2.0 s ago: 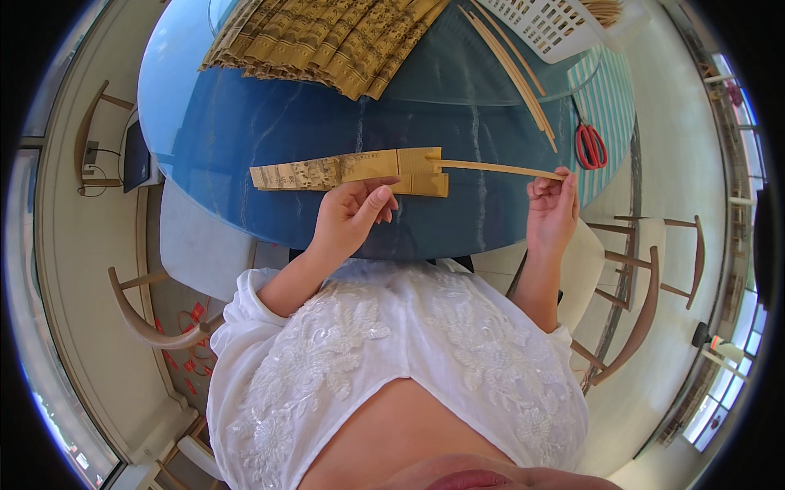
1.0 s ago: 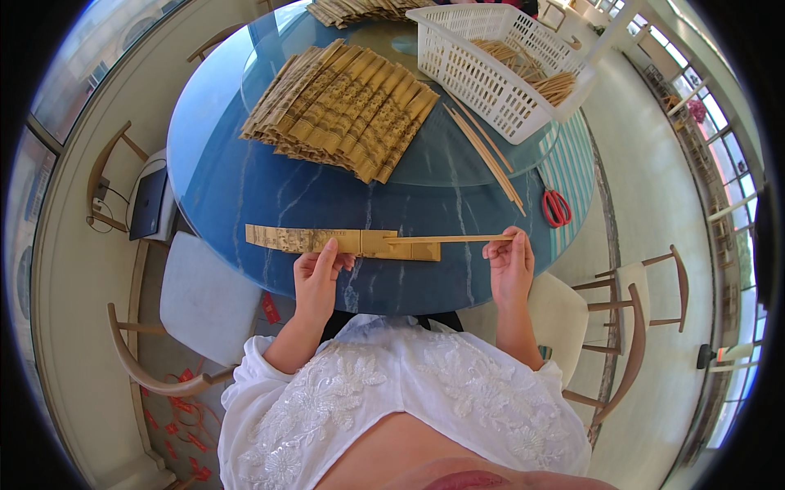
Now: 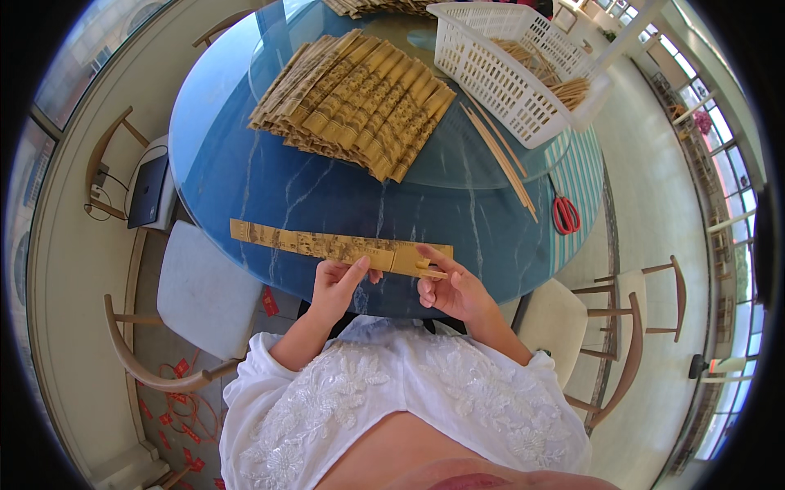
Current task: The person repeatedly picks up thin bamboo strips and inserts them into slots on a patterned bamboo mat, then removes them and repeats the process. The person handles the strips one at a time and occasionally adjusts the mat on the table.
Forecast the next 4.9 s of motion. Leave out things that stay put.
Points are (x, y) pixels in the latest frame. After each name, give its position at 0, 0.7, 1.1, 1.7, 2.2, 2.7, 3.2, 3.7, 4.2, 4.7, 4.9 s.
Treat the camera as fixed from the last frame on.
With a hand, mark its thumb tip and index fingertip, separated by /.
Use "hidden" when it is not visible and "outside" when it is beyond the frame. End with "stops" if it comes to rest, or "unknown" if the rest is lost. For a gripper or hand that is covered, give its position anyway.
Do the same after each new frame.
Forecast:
patterned golden paper sleeve: (329, 246) (341, 239) (332, 252) (323, 237) (321, 239) (323, 237) (326, 238) (326, 239) (330, 239) (331, 244) (348, 239)
thin bamboo strip: (498, 134) (498, 134) (498, 134) (497, 134) (538, 130) (490, 242) (466, 243) (432, 249) hidden hidden hidden
left hand: (363, 259)/(377, 260) (379, 267)/(392, 270) (379, 268)/(389, 266) (350, 243)/(360, 243) (358, 244)/(372, 244) (358, 242)/(375, 242) (359, 244)/(376, 244) (360, 247)/(377, 247) (367, 254)/(382, 255) (374, 257)/(384, 255) (353, 251)/(364, 247)
right hand: (454, 272)/(422, 254) (421, 291)/(402, 286) (425, 275)/(414, 272) (530, 176)/(535, 175) (578, 202)/(576, 199) (574, 246)/(567, 243) (523, 248)/(518, 240) (464, 253)/(440, 239) (412, 261)/(397, 247) (414, 260)/(406, 257) (447, 249)/(438, 244)

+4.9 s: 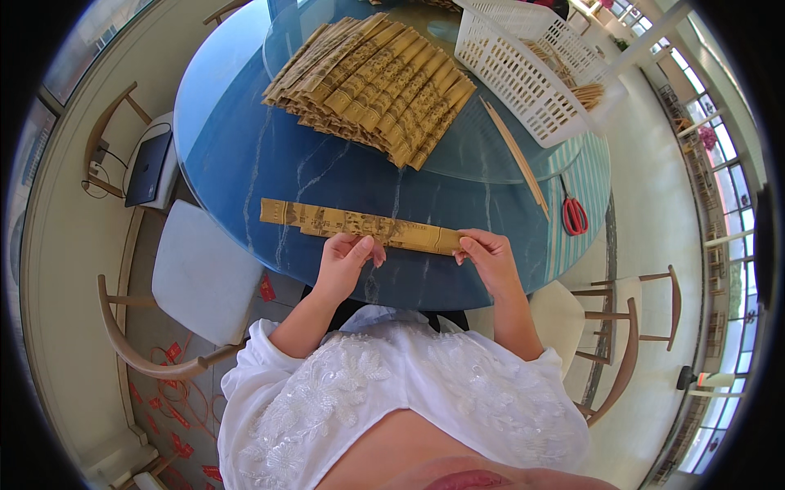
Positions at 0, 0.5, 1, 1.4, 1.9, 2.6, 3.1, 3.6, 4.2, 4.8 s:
patterned golden paper sleeve: (362, 225) (422, 237) (372, 118) (312, 49) (309, 54) hidden hidden hidden hidden hidden
patterned golden paper sleeve: (384, 235) (384, 235) (384, 235) (384, 235) (384, 235) (389, 235) (385, 232) (370, 233) (363, 233) (362, 234)
thin bamboo strip: hidden hidden hidden hidden (519, 158) (519, 158) (519, 158) (521, 151) (539, 251) (517, 256)
left hand: (367, 238)/(378, 235) (357, 231)/(366, 235) (287, 197)/(302, 199) (259, 82)/(265, 87) (271, 78)/(270, 87) (390, 248)/(398, 227) (385, 245)/(390, 222) (374, 246)/(377, 227) (405, 257)/(411, 239) (430, 256)/(434, 243)
right hand: (462, 241)/(452, 236) (518, 246)/(510, 241) (527, 226)/(517, 221) (503, 232)/(500, 227) (505, 232)/(500, 225) (547, 201)/(552, 197) (542, 192)/(541, 193) (537, 189)/(537, 193) (605, 262)/(600, 257) (581, 255)/(574, 252)

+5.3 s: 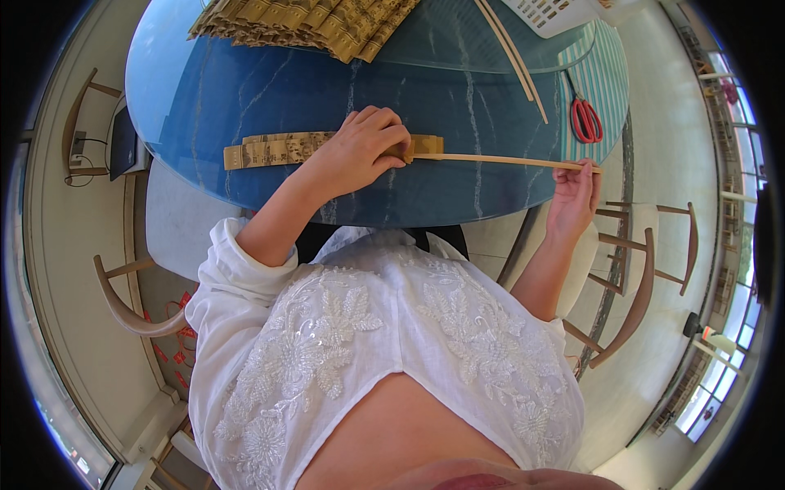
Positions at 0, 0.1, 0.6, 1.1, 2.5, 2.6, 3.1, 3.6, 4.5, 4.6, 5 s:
patterned golden paper sleeve: (319, 148) (318, 148) (316, 146) (319, 160) (284, 149) (287, 149) (303, 156) (300, 170) (283, 166) stops
thin bamboo strip: (509, 160) (509, 160) (509, 160) (494, 156) (414, 177) (414, 183) (415, 193) hidden hidden hidden hidden
thin bamboo strip: (508, 48) (508, 48) (508, 48) (508, 48) (508, 48) (508, 48) (508, 48) (508, 48) (557, 72) (561, 63) (556, 177)
left hand: (400, 165)/(402, 147) (401, 165)/(401, 148) (402, 152)/(398, 145) (408, 158)/(404, 149) (321, 170)/(339, 163) (321, 171)/(339, 165) (349, 185)/(366, 185) (341, 183)/(354, 179) (315, 168)/(328, 166) stops
right hand: (591, 167)/(581, 161) (589, 167)/(580, 161) (587, 168)/(578, 163) (559, 160)/(548, 153) (453, 181)/(438, 169) (453, 187)/(437, 174) (423, 200)/(404, 176) (422, 195)/(410, 182) (566, 86)/(558, 78) (573, 99)/(561, 87) (534, 179)/(531, 169)

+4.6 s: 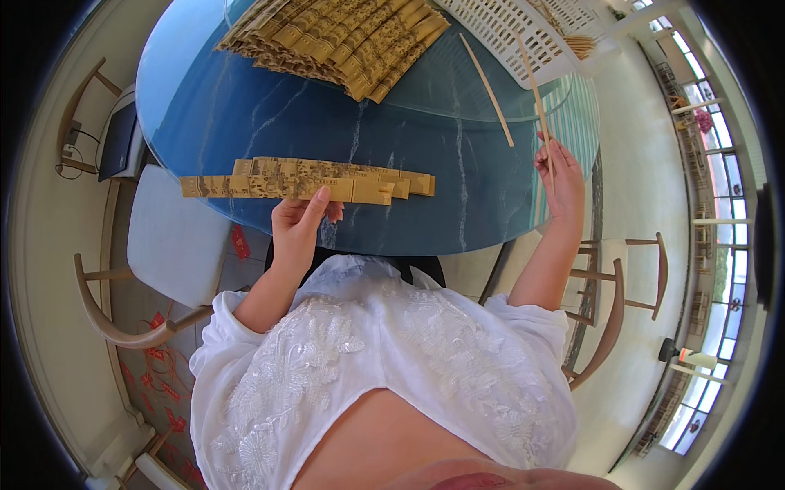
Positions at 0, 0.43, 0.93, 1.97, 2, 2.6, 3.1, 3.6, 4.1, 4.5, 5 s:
patterned golden paper sleeve: (288, 187) (291, 187) (301, 194) (306, 198) (306, 198) (310, 201) (355, 194) (371, 141) outside outside hidden
thin bamboo strip: (541, 113) (536, 206) (484, 213) (421, 209) (421, 210) hidden hidden hidden hidden hidden hidden
left hand: (323, 190)/(334, 190) (324, 193)/(337, 193) (326, 201)/(343, 202) (330, 202)/(347, 206) (330, 202)/(348, 206) (351, 211)/(364, 212) (290, 197)/(302, 193) (260, 179)/(268, 181) (216, 31)/(227, 31) (232, 28)/(229, 47) (331, 190)/(336, 167)
right hand: (550, 144)/(540, 134) (517, 209)/(514, 202) (436, 212)/(438, 197) (460, 218)/(448, 199) (459, 219)/(443, 196) (415, 225)/(393, 208) (468, 198)/(452, 190) (493, 172)/(480, 158) (449, 185)/(446, 177) stops

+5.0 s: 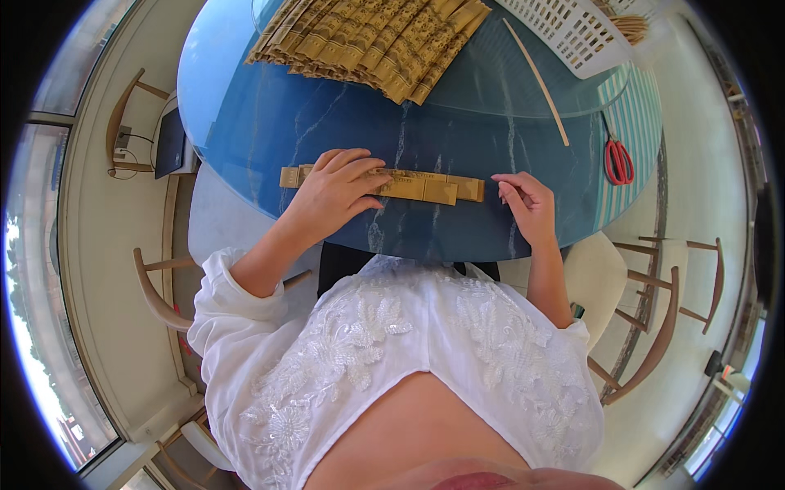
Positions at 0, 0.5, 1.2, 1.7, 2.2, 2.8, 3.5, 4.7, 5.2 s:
patterned golden paper sleeve: (370, 184) (373, 178) (371, 181) (383, 178) (379, 181) (372, 183) (371, 189) (375, 181) (385, 177)
thin bamboo strip: (541, 81) (541, 81) (581, 107) (529, 79) (521, 100) stops
bunch of bamboo strips: hidden hidden hidden hidden hidden hidden hidden outside (542, 89)
left hand: (376, 196)/(380, 173) (387, 193)/(391, 177) (435, 206)/(446, 185) (432, 200)/(444, 179) (432, 201)/(442, 178) (427, 206)/(437, 177) (424, 207)/(434, 179) (432, 200)/(439, 176) (435, 194)/(443, 173)
right hand: (500, 185)/(496, 179) (564, 138)/(579, 121) (627, 183)/(625, 170) (571, 137)/(569, 123) (612, 64)/(615, 42) outside outside outside (559, 141)/(552, 137)

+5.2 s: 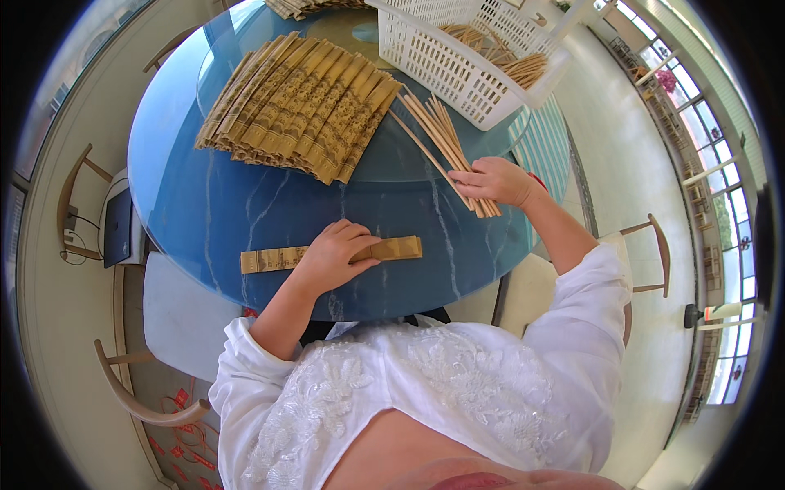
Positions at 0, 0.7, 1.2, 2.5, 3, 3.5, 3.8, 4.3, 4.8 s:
patterned golden paper sleeve: (329, 254) (329, 253) (328, 254) (321, 256) (319, 256) (318, 255) (316, 247) stops
thin bamboo strip: hidden hidden hidden (467, 177) (439, 229) (476, 246) (474, 245) (468, 247) (468, 249)
right hand: (473, 189)/(467, 187) (480, 171)/(452, 169) (485, 158)/(474, 145) (499, 214)/(497, 207) (507, 259)/(502, 252) (546, 236)/(535, 238) (538, 233)/(527, 235) (532, 234)/(522, 235) (532, 235)/(521, 236)

